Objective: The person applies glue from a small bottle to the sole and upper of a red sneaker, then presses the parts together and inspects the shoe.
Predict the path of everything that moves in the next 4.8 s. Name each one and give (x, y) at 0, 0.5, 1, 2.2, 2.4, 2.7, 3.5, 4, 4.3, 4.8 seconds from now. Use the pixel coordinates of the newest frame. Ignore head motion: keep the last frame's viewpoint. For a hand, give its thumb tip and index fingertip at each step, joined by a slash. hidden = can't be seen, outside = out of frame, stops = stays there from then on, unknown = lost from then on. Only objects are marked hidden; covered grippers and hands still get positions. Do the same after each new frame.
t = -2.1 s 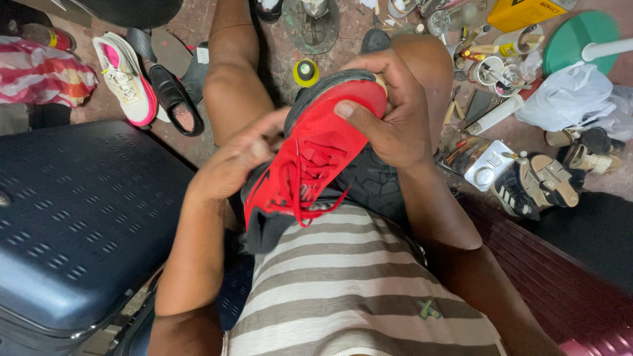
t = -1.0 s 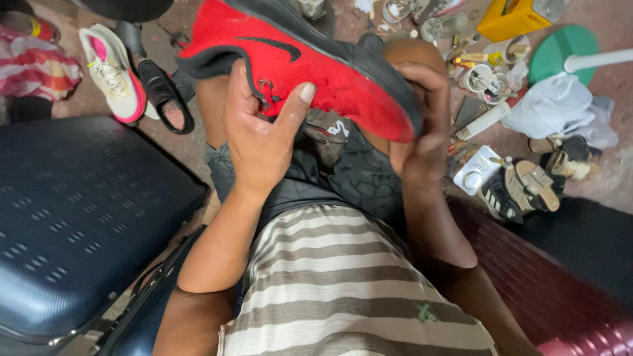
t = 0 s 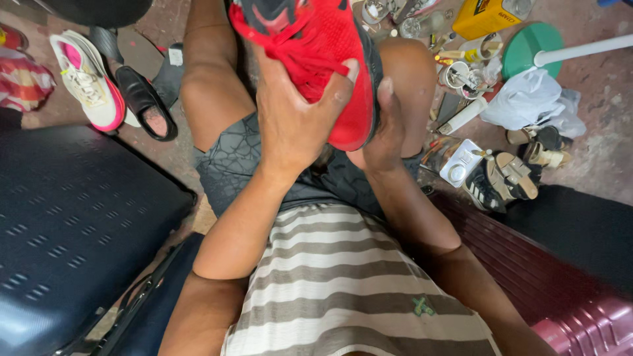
red sneaker with black sole: (318, 49) (254, 60) (217, 64) (254, 40) (265, 34) (265, 37) (280, 8) (277, 46) (265, 68) (211, 95)
small white plastic glue bottle: hidden hidden hidden (394, 65) (394, 65) (394, 65) (415, 53) (406, 73) (358, 107) (330, 114)
left hand: (354, 68)/(284, 16) (274, 69)/(183, 25) (233, 68)/(177, 30) (262, 66)/(271, 59) (274, 62)/(280, 53) (275, 65)/(273, 58) (286, 47)/(290, 20) (303, 79)/(263, 28) (291, 100)/(221, 39) (243, 112)/(140, 67)
right hand: (391, 82)/(347, 57) (319, 76)/(289, 56) (312, 210)/(326, 178) (402, 111)/(397, 113) (395, 95)/(394, 93) (391, 61)/(410, 50) (410, 45)/(418, 39) (399, 75)/(407, 57) (347, 107)/(358, 77) (320, 121)/(327, 100)

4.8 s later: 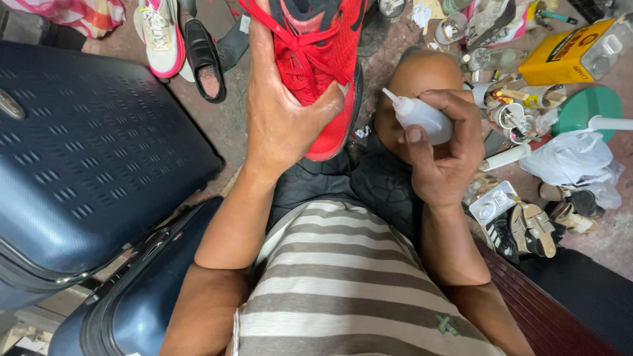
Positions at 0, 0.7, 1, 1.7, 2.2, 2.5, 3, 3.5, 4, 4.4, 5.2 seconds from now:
small white plastic glue bottle: (423, 119) (412, 120) (411, 120) (408, 117) stops
left hand: (337, 87)/(260, 2) (336, 85)/outside (340, 84)/outside (344, 84)/outside (343, 84)/(273, 5) (344, 84)/(273, 6) (345, 83)/(269, 6) (346, 83)/(270, 7) (340, 87)/(274, 10) (344, 82)/(272, 9) (344, 83)/(278, 9)
right hand: (413, 122)/(429, 102) (396, 122)/(425, 103) (397, 123)/(424, 106) (392, 117)/(420, 99) stops

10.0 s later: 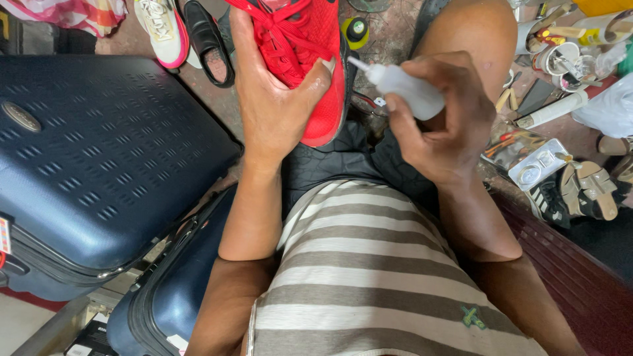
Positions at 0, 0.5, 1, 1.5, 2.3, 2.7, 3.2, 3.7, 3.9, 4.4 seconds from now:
red sneaker with black sole: (300, 44) (313, 48) (328, 56) (330, 57) (332, 61) (338, 54) (353, 30) (313, 32) (319, 19) (313, 26)
small white plastic glue bottle: (408, 90) (396, 59) (402, 66) (409, 64) (401, 77) (408, 65) (461, 85) (468, 98) (478, 82) (483, 88)
left hand: (327, 65)/outside (340, 72)/(298, 12) (348, 96)/(335, 36) (362, 89)/(344, 42) (367, 91)/(353, 55) (362, 76)/(352, 47) (392, 79)/(366, 49) (379, 93)/(360, 58) (384, 82)/(372, 66) (372, 88)/(349, 53)
right hand: (393, 93)/(417, 71) (383, 69)/(398, 38) (376, 86)/(390, 52) (377, 83)/(394, 53) (375, 84)/(381, 70) (387, 67)/(380, 50) (412, 105)/(437, 63) (403, 121)/(446, 72) (414, 106)/(452, 57) (433, 116)/(459, 63)

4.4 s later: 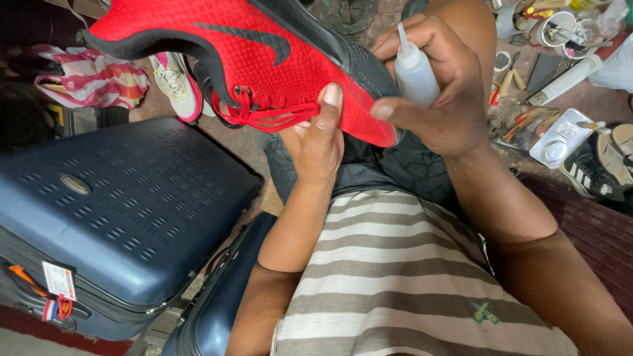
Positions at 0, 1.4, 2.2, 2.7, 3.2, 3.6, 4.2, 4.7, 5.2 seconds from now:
red sneaker with black sole: (259, 61) (342, 164) (351, 178) (369, 167) (372, 167) (371, 167) (374, 166) stops
small white plastic glue bottle: (415, 74) (389, 84) (416, 84) (445, 94) (470, 85) stops
left hand: (333, 98)/(306, 74) (332, 217)/(318, 196) (358, 124)/(351, 90) (387, 109)/(382, 77) (396, 113)/(395, 83) (398, 113)/(394, 88) (401, 113)/(398, 89) (406, 111)/(404, 87) (410, 110)/(406, 87)
right hand: (376, 111)/(390, 58) (375, 135)/(362, 90) (398, 101)/(395, 75) (408, 113)/(429, 83) (457, 94)/(465, 64) (468, 88)/(477, 61) (465, 88)/(489, 61) stops

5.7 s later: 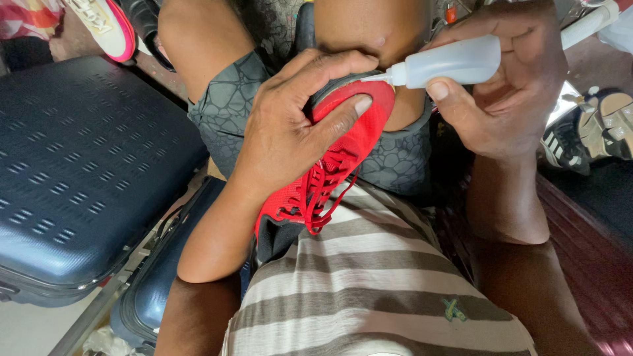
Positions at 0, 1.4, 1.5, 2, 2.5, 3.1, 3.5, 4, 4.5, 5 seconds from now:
red sneaker with black sole: (321, 167) (331, 163) (331, 164) (337, 167) (340, 167) (341, 164) (342, 165) (344, 166) (346, 170) (340, 170)
small white plastic glue bottle: (447, 62) (427, 75) (426, 76) (430, 82) (439, 85) (439, 85) (440, 89) stops
left hand: (364, 99)/(363, 66) (372, 89)/(363, 68) (372, 89)/(363, 68) (377, 91)/(372, 77) (384, 95)/(381, 76) (388, 90)/(384, 78) (393, 92)/(392, 77) (391, 91)/(396, 77) (388, 98)/(385, 82) (376, 104)/(377, 72)
right hand: (434, 77)/(475, 35) (390, 88)/(440, 33) (389, 89)/(438, 36) (393, 92)/(440, 41) (401, 97)/(446, 44) (401, 99)/(446, 47) (400, 101)/(446, 53) (401, 101)/(447, 51) (406, 110)/(452, 55) (404, 110)/(448, 57)

